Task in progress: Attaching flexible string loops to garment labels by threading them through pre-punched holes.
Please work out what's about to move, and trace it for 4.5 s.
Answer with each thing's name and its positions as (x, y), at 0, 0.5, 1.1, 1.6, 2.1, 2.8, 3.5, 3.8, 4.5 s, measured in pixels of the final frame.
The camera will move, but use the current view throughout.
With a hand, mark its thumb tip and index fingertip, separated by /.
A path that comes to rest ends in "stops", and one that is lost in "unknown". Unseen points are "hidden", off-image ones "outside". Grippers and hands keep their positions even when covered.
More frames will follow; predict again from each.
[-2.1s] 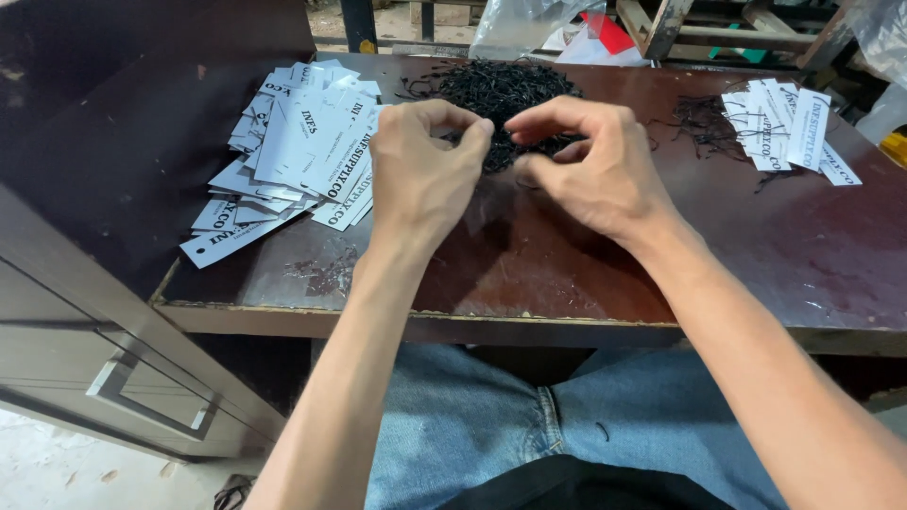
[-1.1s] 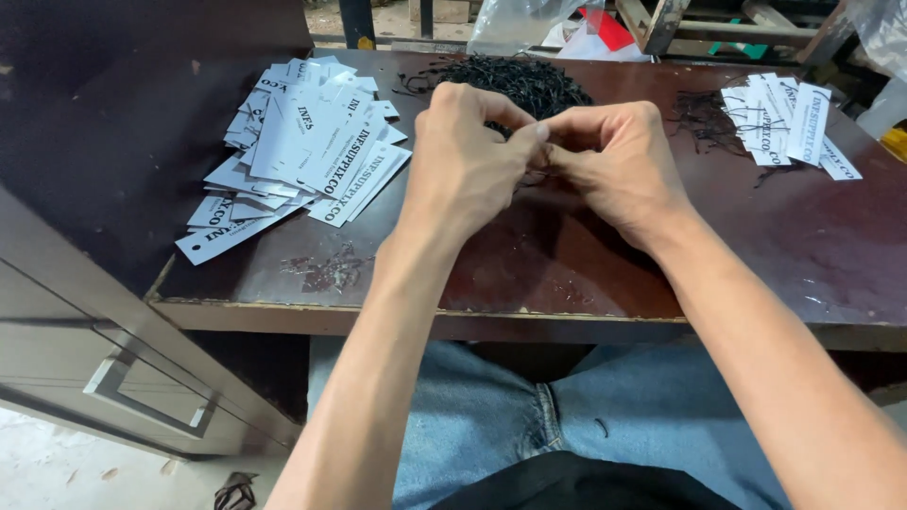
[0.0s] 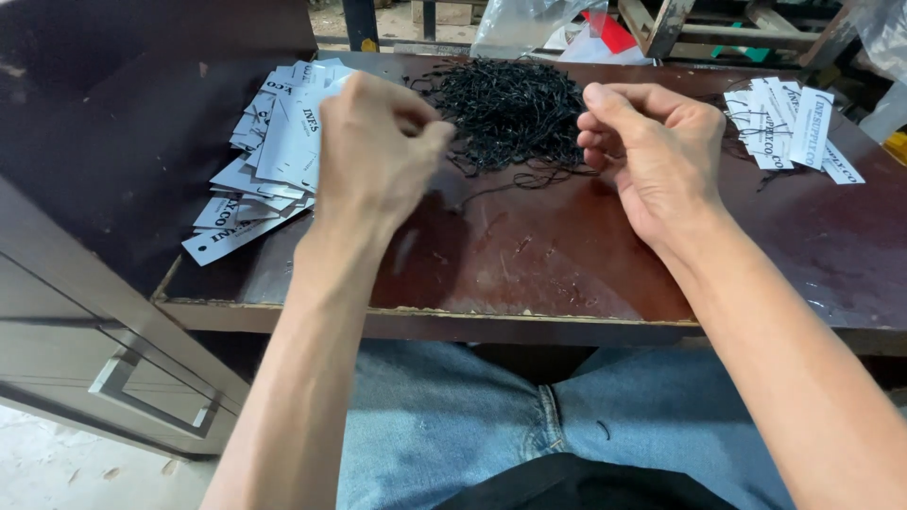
white printed garment label: hidden hidden hidden hidden (382, 83) (538, 146) (533, 150) (526, 164) (532, 167)
black string loop: (507, 186) (499, 188) (503, 185) (504, 183) (503, 183) (547, 166) (549, 163) (549, 165) (548, 126)
left hand: (447, 125)/(449, 126) (349, 156)/(352, 112) (359, 155)/(351, 97) (337, 139)/(361, 91) (362, 125)/(374, 82) (545, 131)/(539, 99) (531, 135)/(527, 103) (537, 138)/(537, 114) (525, 141)/(526, 146)
right hand: (584, 91)/(587, 96) (545, 131)/(546, 107) (545, 132)/(541, 117) (539, 135)/(547, 129) (536, 132)/(543, 123) (546, 124)/(542, 112) (551, 128)/(536, 120) (539, 120)/(531, 121) (551, 97)/(538, 91)

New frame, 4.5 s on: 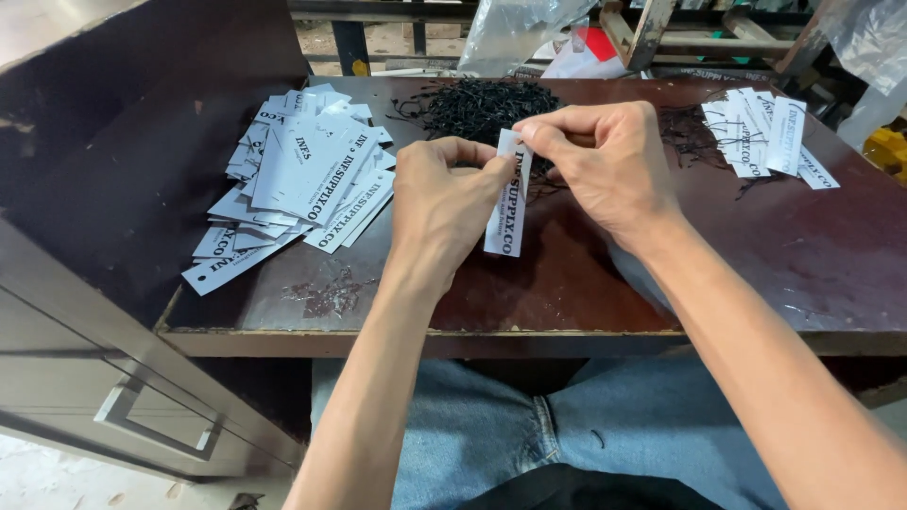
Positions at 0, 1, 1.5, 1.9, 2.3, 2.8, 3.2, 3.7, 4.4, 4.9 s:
white printed garment label: (509, 194) (417, 143) (459, 160) (601, 106) (790, 111) (775, 141) stops
black string loop: (526, 150) (482, 162) (467, 165) hidden hidden hidden hidden hidden hidden hidden
black string loop: hidden hidden hidden hidden hidden (524, 194) (519, 196) (502, 189) (475, 189) (452, 221)
left hand: (504, 166)/(507, 169) (392, 125)/(379, 136) (442, 140)/(440, 142) (468, 129)/(467, 134) (436, 149)/(442, 153) (450, 164)/(460, 173) (453, 171)/(466, 164) (497, 186)/(508, 178) (397, 140)/(403, 142) (376, 132)/(378, 133)
right hand: (527, 123)/(515, 117) (564, 175)/(559, 183) (506, 204)/(495, 199) (616, 164)/(611, 156) (783, 141)/(782, 150) (571, 175)/(565, 168) (541, 187)/(540, 193) (503, 189)/(505, 177) (542, 235)/(551, 251) (552, 230)/(548, 236)

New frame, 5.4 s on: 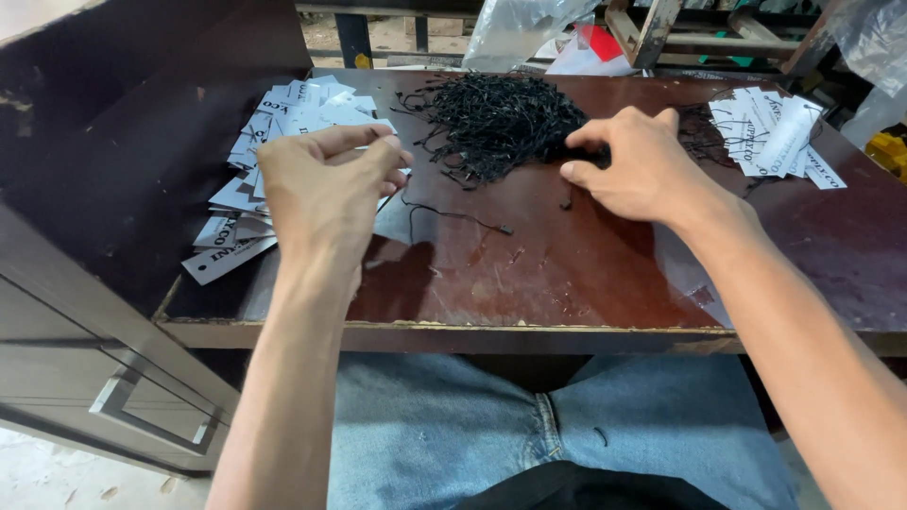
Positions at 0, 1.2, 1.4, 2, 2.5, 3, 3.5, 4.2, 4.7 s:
white printed garment label: hidden hidden hidden (403, 155) (506, 142) (502, 156) (494, 165) (476, 219) (487, 216)
black string loop: (570, 187) (520, 195) (508, 194) (495, 205) (515, 186) (508, 204) (511, 203) (507, 180) (506, 163)
left hand: (398, 141)/(402, 135) (387, 169)/(374, 151) (388, 180)/(374, 160) (391, 146)/(393, 165) (496, 147)/(497, 159) (518, 165)/(503, 145) (516, 171)/(507, 142) (509, 191)/(499, 145) (480, 179)/(490, 150)
right hand: (563, 165)/(568, 141) (538, 133)/(538, 140) (549, 113)/(546, 119) (490, 162)/(486, 160) (505, 155)/(506, 152) (523, 157)/(539, 126) (522, 150)/(531, 125) (496, 167)/(494, 151) (500, 145)/(494, 146)

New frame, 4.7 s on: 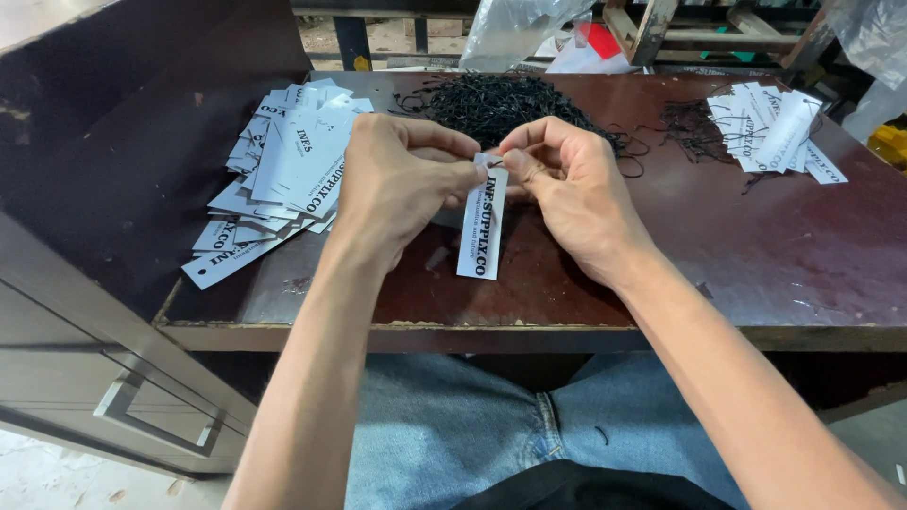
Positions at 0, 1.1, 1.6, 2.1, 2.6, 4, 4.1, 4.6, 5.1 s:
white printed garment label: (483, 217) (434, 145) (471, 153) (659, 90) (794, 119) (792, 131) stops
black string loop: (502, 163) (513, 157) (484, 154) hidden hidden hidden hidden hidden hidden
black string loop: hidden hidden hidden (596, 177) (596, 177) (513, 185) (507, 185) (564, 194) (584, 196)
left hand: (475, 180)/(485, 151) (397, 126)/(385, 115) (433, 122)/(429, 114) (423, 146)/(431, 149) (424, 150)/(435, 156) (521, 164)/(524, 165) (510, 159)/(509, 162) (555, 208)/(573, 216) (583, 233)/(605, 223)
right hand: (495, 146)/(489, 147) (570, 175)/(567, 165) (513, 188)/(505, 179) (679, 140)/(687, 131) (806, 136)/(825, 140) (517, 199)/(497, 214) (508, 193)/(501, 207) (543, 124)/(531, 133) (529, 148)/(534, 176)

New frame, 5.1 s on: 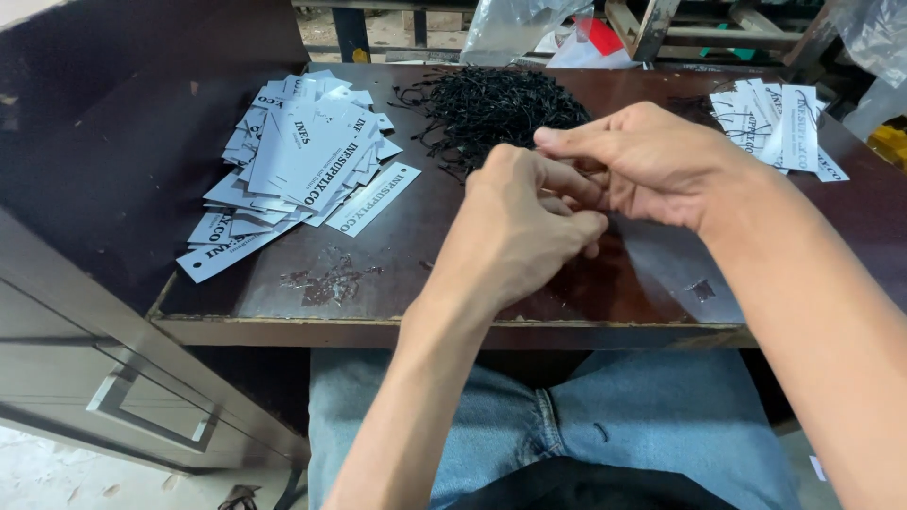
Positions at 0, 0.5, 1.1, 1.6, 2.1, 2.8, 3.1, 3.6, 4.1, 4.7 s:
white printed garment label: hidden hidden hidden hidden hidden (367, 136) (381, 145) (442, 136) (480, 160) (488, 161)
black string loop: (588, 191) (566, 161) (552, 219) (538, 222) stops
left hand: (588, 228)/(610, 219) (589, 239)/(618, 242) (409, 174)/(384, 157) (392, 165)/(387, 134) (347, 169)/(339, 134) (320, 151)/(334, 133) (365, 156)/(357, 155) (458, 134)/(448, 140) (466, 175)/(479, 162) (465, 180)/(488, 170)
right hand: (533, 142)/(538, 171) (530, 112)/(527, 103) (513, 137)/(511, 131) (507, 161)/(496, 149) (503, 163)/(491, 150) (497, 163)/(491, 166) (496, 165)/(490, 166) (481, 170)/(490, 174) (494, 165)/(492, 155) (485, 162)/(489, 153)

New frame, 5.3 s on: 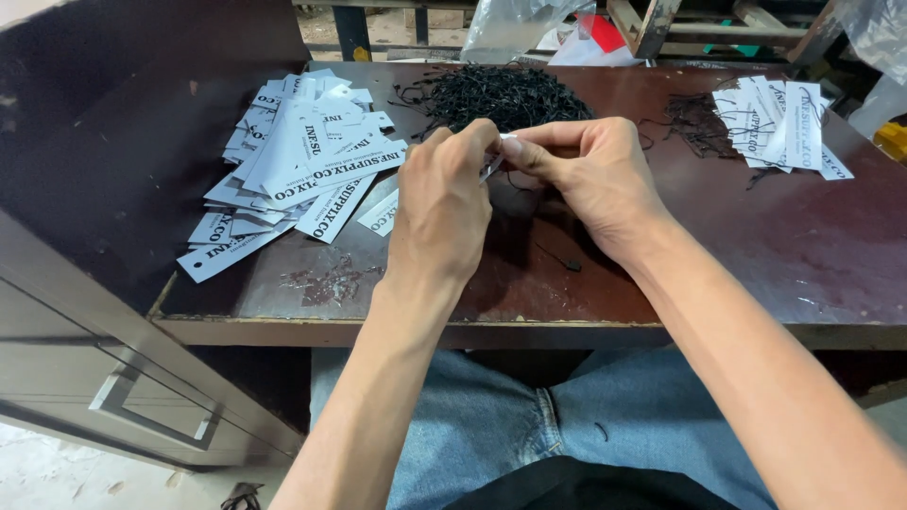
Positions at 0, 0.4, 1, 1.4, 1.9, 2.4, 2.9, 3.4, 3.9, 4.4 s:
white printed garment label: (495, 159) (500, 179) (513, 202) (515, 196) (497, 155) (491, 165) (469, 155) (465, 151) (467, 124) (490, 136)
black string loop: (536, 229) (551, 234) (547, 235) (548, 223) (517, 142) (519, 115) (496, 132) (492, 129) (515, 135) (522, 137)
left hand: (459, 171)/(494, 168) (532, 170)/(524, 156) (496, 159)/(496, 135) (498, 145)/(490, 145) (470, 119)/(457, 125) (463, 118)/(451, 121) (440, 112)/(441, 95) (432, 113)/(424, 93) (423, 106)/(410, 92) (449, 112)/(435, 97)
right hand: (494, 144)/(500, 139) (516, 137)/(509, 139) (496, 137)/(487, 141) (499, 123)/(498, 129) (537, 118)/(533, 120) (557, 109)/(552, 116) (534, 128)/(532, 142) (550, 132)/(543, 144) (594, 150)/(594, 165) (589, 159)/(582, 165)

